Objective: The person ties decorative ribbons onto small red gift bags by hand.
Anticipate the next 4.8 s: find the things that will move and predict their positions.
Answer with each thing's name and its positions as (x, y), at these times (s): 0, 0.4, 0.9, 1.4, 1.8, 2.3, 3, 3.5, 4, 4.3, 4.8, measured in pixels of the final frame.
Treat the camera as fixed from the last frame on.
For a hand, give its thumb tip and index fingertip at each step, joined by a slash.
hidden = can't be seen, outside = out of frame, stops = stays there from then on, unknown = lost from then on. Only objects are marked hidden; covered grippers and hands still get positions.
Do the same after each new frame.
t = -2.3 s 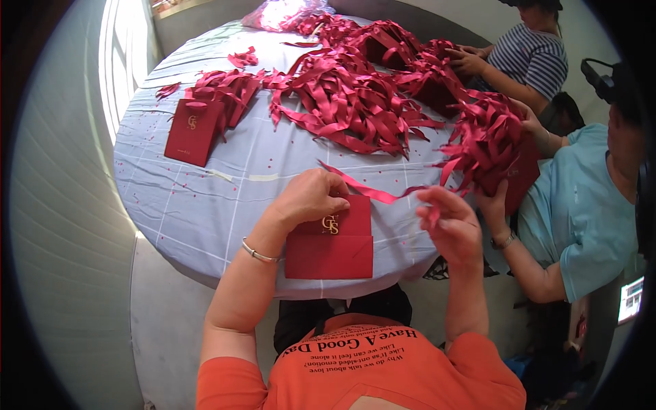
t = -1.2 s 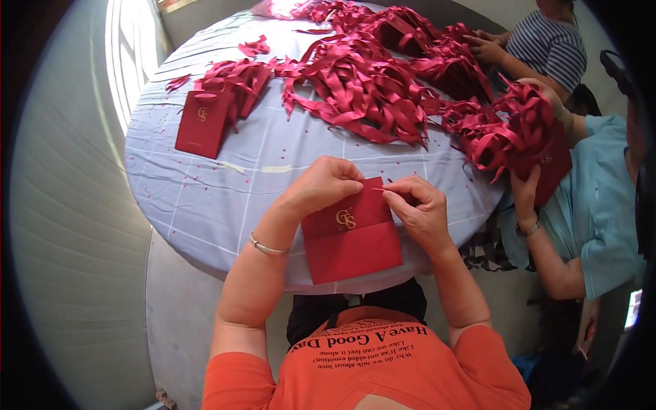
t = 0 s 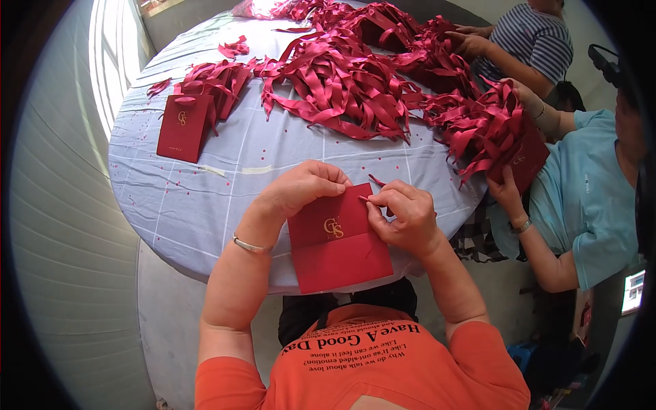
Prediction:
red paper gift bag with gold logo: (338, 239) (343, 241) (343, 242) (344, 248) (343, 245) (345, 253) (340, 246) stops
red satin ribbon: (385, 199) (384, 198) (377, 194) (373, 194) (396, 222) (405, 234) (382, 218) (384, 211) (349, 186) (349, 204) (351, 216)
left hand: (343, 187)/(350, 192) (342, 192)/(349, 194) (342, 194)/(350, 196) (346, 199)/(347, 202) (347, 195)/(346, 192) (358, 209)/(356, 203) (343, 202)/(345, 197) (340, 207)/(348, 196) (350, 201)/(354, 181) (352, 193)/(357, 176) (332, 197)/(339, 182)
right hand: (373, 202)/(377, 199) (375, 202)/(378, 200) (369, 208)/(370, 203) (361, 211)/(367, 208) (360, 186)/(362, 177) (361, 204)/(344, 199) (368, 151)/(376, 145) (406, 172)/(403, 180) (356, 180)/(357, 164) (338, 182)/(335, 173) (357, 198)/(356, 193)

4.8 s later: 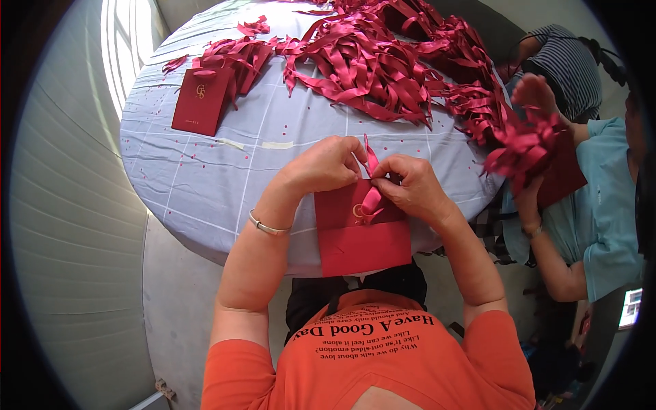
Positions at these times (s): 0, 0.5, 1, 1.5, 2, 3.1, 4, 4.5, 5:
red paper gift bag with gold logo: (362, 228) (370, 222) (373, 220) (373, 221) (369, 224) (378, 231) (379, 231) (379, 230) (380, 243)
red satin ribbon: (371, 197) (385, 194) (387, 193) (383, 178) (384, 160) (381, 216) (365, 230) (365, 228) (383, 229)
left hand: (353, 176)/(360, 162) (341, 176)/(353, 168) (336, 178)/(344, 180) (341, 181)/(346, 181) (344, 181)/(346, 181) (351, 193)/(349, 183) (351, 191)/(347, 181) (352, 192)/(352, 181) (354, 208)/(373, 197)
right hand: (378, 179)/(378, 174) (390, 174)/(391, 170) (387, 168)/(384, 163) (364, 188)/(364, 182) (360, 194)/(362, 192) (360, 187)/(350, 180) (358, 187)/(347, 179) (359, 185)/(349, 175) (358, 161)/(358, 151)

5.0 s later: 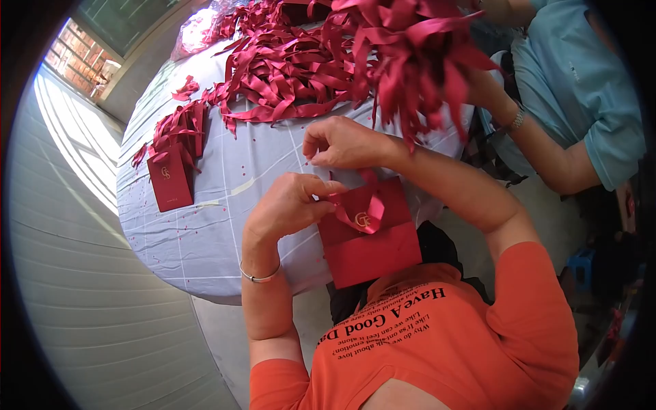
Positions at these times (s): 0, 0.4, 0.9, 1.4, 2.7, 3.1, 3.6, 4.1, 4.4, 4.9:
red satin ribbon: (364, 215) (350, 214) (353, 180) (350, 198) (364, 204) (365, 204) (349, 183) (350, 196) (355, 195) (364, 190)
left hand: (327, 209)/(340, 191) (329, 212)/(349, 202) (339, 218)/(336, 209) (346, 207)/(348, 203) (343, 212)/(342, 206) (337, 212)/(339, 204) (338, 207)/(336, 200) (340, 199)/(349, 194) (345, 209)/(353, 202) (337, 199)/(341, 196)
right hand: (313, 165)/(309, 156) (375, 235)/(370, 218) (372, 203)/(375, 200) (356, 201)/(362, 199) (351, 174)/(349, 172) (350, 149)/(348, 145) (359, 213)/(370, 202) (364, 207)/(367, 200) (364, 196)/(368, 191) (371, 165)/(383, 166)

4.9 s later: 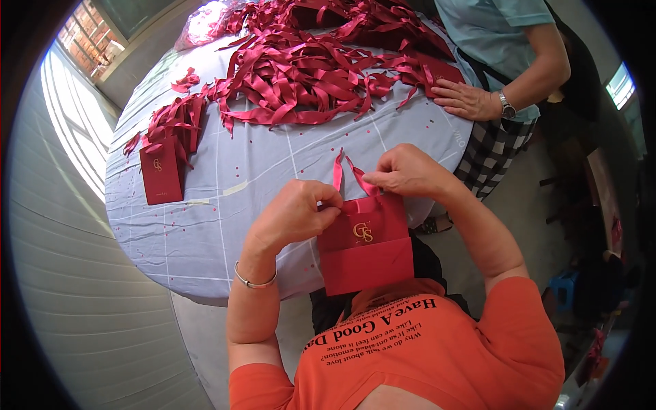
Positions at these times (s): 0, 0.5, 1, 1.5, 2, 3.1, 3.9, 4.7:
red paper gift bag with gold logo: (364, 243) (364, 237) (364, 240) (363, 233) (358, 229) (339, 240) (294, 116) (284, 200)
red satin ribbon: (360, 202) (361, 201) (359, 203) (351, 194) (352, 188) (348, 201) (311, 67) (307, 178)
left hand: (333, 209)/(336, 206) (332, 209)/(333, 205) (333, 208)/(335, 204) (327, 210)/(325, 189) (324, 208)/(324, 194) (353, 273)/(356, 234) (259, 165)/(286, 116) (304, 206)/(274, 163)
right hand: (369, 177)/(380, 179) (367, 164)/(378, 166) (342, 180)/(334, 178) (338, 164)/(334, 163) (383, 164)/(386, 168) (379, 207)/(378, 199) (385, 189)/(382, 185) (337, 189)/(335, 183)

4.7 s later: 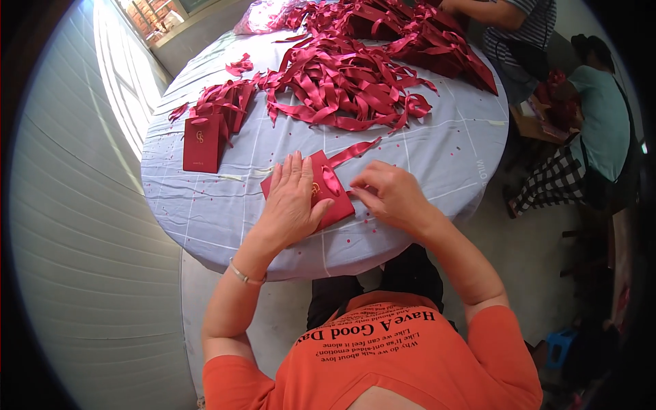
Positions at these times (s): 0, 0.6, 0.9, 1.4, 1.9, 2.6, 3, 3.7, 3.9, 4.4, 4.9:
red paper gift bag with gold logo: (309, 193) (306, 192) (310, 192) (310, 192) (305, 188) (319, 184) (328, 183) (333, 191) (338, 194) (340, 201) (339, 203)
red satin ribbon: (333, 177) (334, 168) (335, 177) (339, 180) (335, 175) (280, 149) (284, 140) (282, 145) (285, 143) stops
red satin ribbon: hidden hidden hidden hidden hidden hidden (379, 114) (373, 152) (368, 149) (358, 144) (348, 142)
left hand: (326, 202)/(307, 159) (335, 204)/(318, 163) (346, 215)/(317, 163) (347, 223)/(317, 165) (336, 215)/(320, 183) (274, 181)/(274, 188) (318, 162)/(311, 156) (322, 161)/(321, 158) (329, 164)/(327, 154) (327, 164)/(333, 158) (325, 163)/(333, 157)
right hand: (358, 192)/(357, 187) (329, 183)/(339, 181) (355, 181)/(355, 173) (383, 169)/(382, 168) (408, 169)/(406, 160) (404, 169)/(403, 162) (373, 125)/(376, 122) (401, 171)/(392, 151) (390, 164)/(378, 152) (369, 158)/(371, 156) (350, 166)/(348, 157)

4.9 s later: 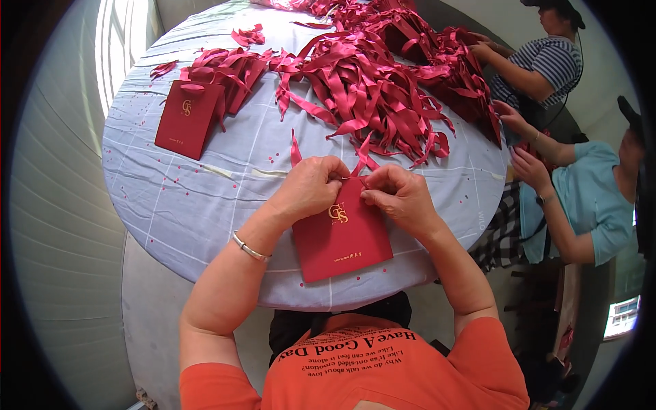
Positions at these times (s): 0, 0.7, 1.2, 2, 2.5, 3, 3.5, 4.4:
red paper gift bag with gold logo: (341, 230) (340, 233) (339, 231) (345, 239) (347, 252) stops
red satin ribbon: (295, 151) (298, 150) (298, 153) (315, 161) (315, 167) (310, 164) (312, 167) (313, 169)
red satin ribbon: (369, 166) (368, 165) (364, 167) (406, 213) (377, 199) (377, 193) (370, 188) (374, 187)
left hand: (336, 181)/(344, 176) (338, 182)/(343, 176) (337, 186)/(341, 175) (356, 204)/(366, 189) (353, 215)/(356, 197) (351, 214)/(352, 199) (353, 213)/(356, 202) (357, 215)/(363, 206)
right hand: (366, 193)/(365, 182) (357, 191)/(362, 186) (355, 191)/(356, 181) (367, 188)/(358, 184) (361, 159)/(365, 146) (394, 169)/(391, 164) (359, 160)/(371, 161) (381, 162)/(389, 161)

